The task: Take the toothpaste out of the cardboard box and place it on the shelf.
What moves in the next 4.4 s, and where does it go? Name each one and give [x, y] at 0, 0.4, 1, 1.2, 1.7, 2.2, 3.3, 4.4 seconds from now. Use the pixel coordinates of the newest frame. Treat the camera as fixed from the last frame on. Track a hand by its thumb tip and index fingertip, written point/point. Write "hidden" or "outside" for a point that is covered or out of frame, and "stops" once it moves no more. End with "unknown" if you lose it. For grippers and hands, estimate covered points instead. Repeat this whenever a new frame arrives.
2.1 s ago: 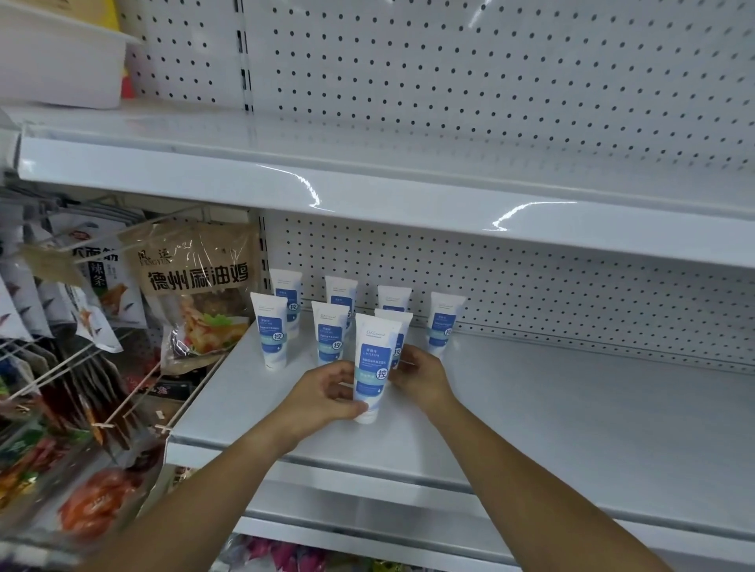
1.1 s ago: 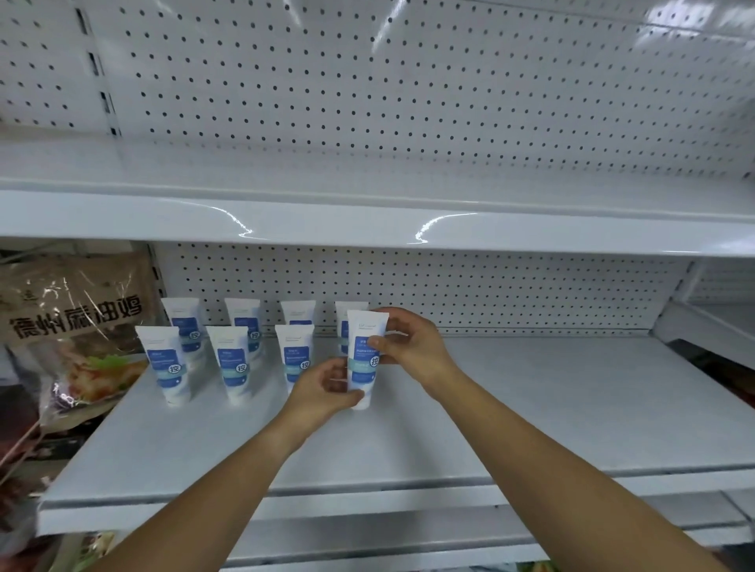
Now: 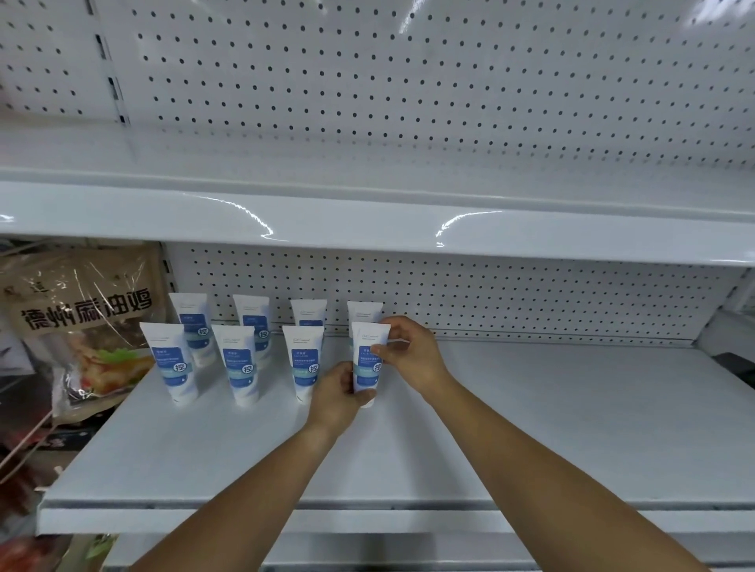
left hand: [374, 395]/[366, 374] [371, 393]/[362, 372] [374, 392]/[365, 370] [375, 398]/[366, 375] [369, 397]/[350, 409] [333, 418]/[306, 401] outside outside
right hand: [374, 352]/[378, 331] [370, 354]/[374, 336] [372, 353]/[374, 338] [370, 359]/[372, 342] [403, 393]/[413, 375] [409, 413]/[409, 377] outside outside

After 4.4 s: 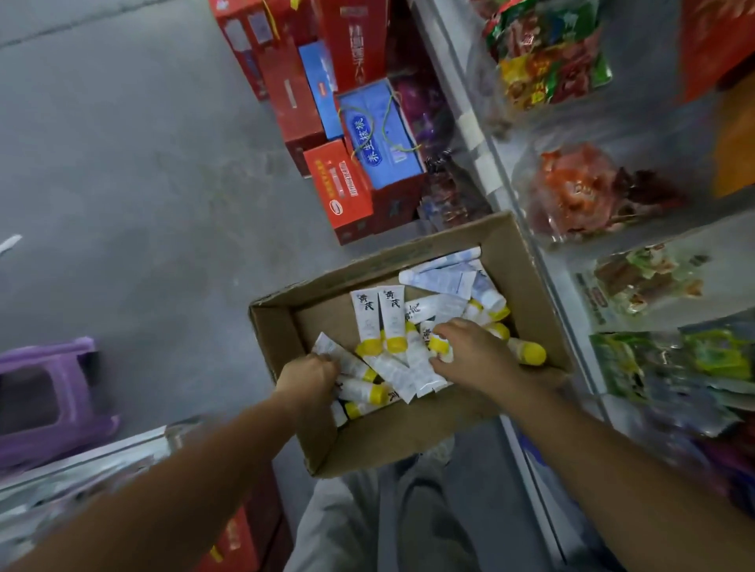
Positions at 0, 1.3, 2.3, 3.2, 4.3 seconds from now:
white and blue toothpaste tube: [446, 259] [446, 259] [446, 259] [454, 258] [437, 276]
white and blue toothpaste tube: [436, 281] [436, 281] [433, 282] [464, 283] [475, 303]
left hand: [334, 390]/[332, 374] [354, 375]/[342, 359] [367, 315]/[357, 301] [432, 264]/[424, 266] [434, 287]/[421, 284]
right hand: [428, 356]/[432, 328] [450, 295]/[451, 267] [452, 284]/[448, 276] [478, 285]/[469, 275] [493, 306]/[483, 294]

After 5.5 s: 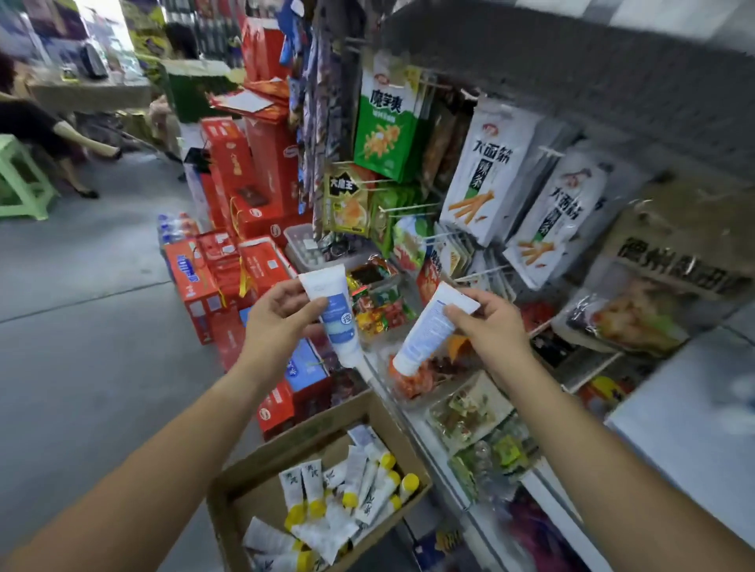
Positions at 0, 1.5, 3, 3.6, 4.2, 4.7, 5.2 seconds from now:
white and blue toothpaste tube: [335, 314] outside outside outside outside stops
white and blue toothpaste tube: [432, 328] hidden outside outside outside outside outside
left hand: [324, 304]/[316, 288] outside outside outside outside outside outside

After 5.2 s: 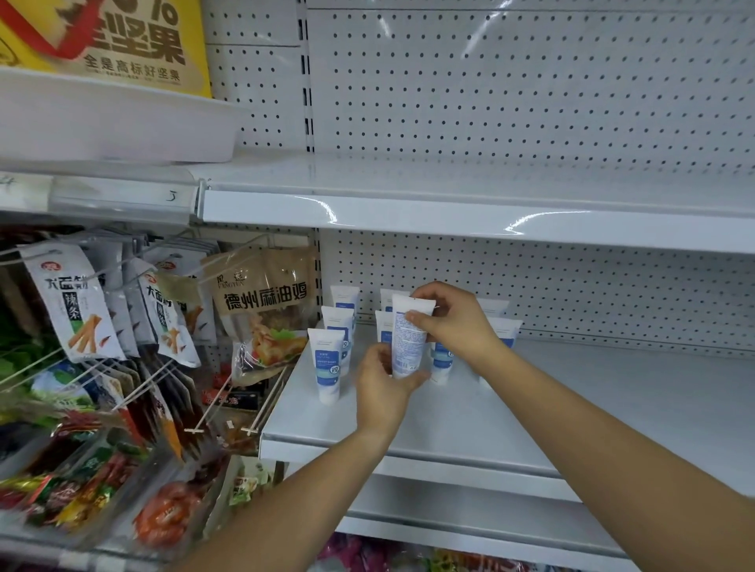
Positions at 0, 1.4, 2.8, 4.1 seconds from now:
white and blue toothpaste tube: [409, 336] [395, 359] [390, 363] [408, 384]
left hand: [430, 372]/[401, 352] [402, 387]/[391, 363] [395, 394]/[389, 373] [203, 533]/[144, 568]
right hand: [409, 317]/[410, 302] [404, 344]/[402, 324] [402, 366]/[400, 351] [288, 491]/[284, 446]

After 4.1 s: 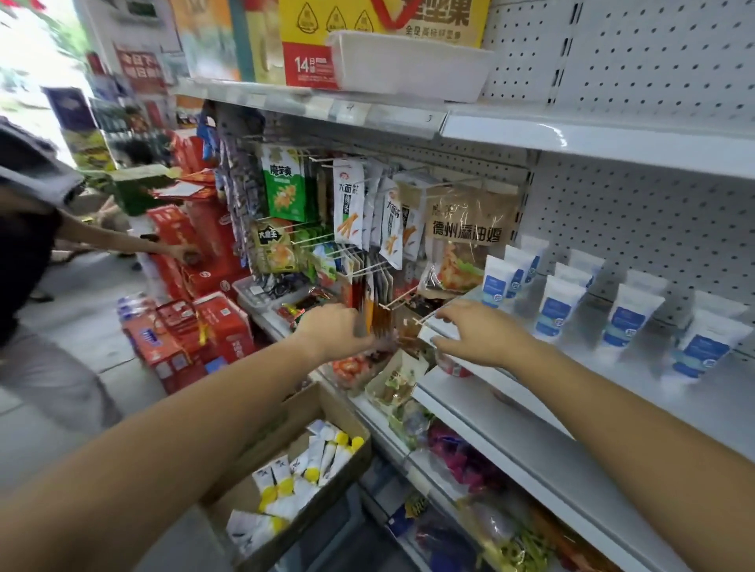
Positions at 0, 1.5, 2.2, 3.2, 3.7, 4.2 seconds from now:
left hand: [377, 335]/[346, 336] [245, 521]/[244, 514] [255, 543]/[255, 546] [235, 557]/[239, 557] [251, 540]/[255, 545] [255, 539]/[256, 542]
right hand: [430, 336]/[438, 316] [315, 430]/[320, 422] [314, 438]/[319, 423] [316, 441]/[320, 432] stops

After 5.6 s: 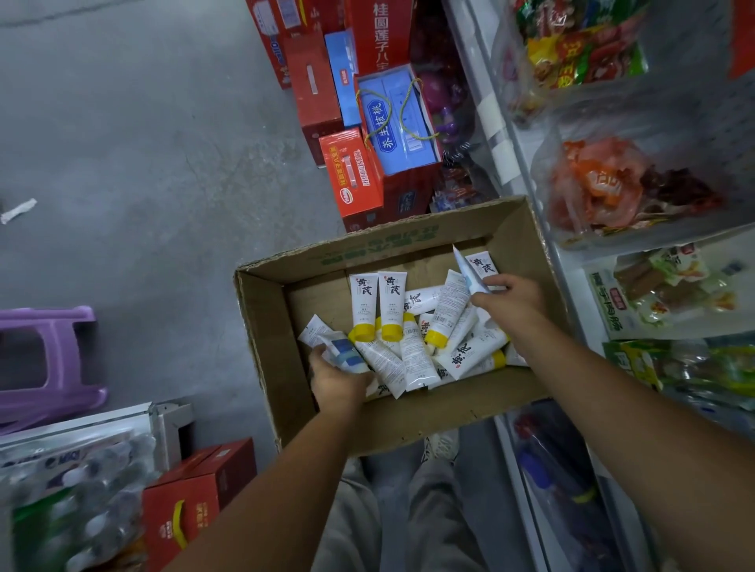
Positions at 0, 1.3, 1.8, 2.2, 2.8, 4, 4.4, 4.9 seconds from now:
white and blue toothpaste tube: [471, 275] outside hidden hidden hidden hidden hidden hidden
white and blue toothpaste tube: [343, 353] [526, 378] hidden hidden hidden hidden hidden hidden
left hand: [374, 374]/[328, 346] [492, 496]/[501, 354] unknown
right hand: [470, 298]/[479, 280] outside unknown

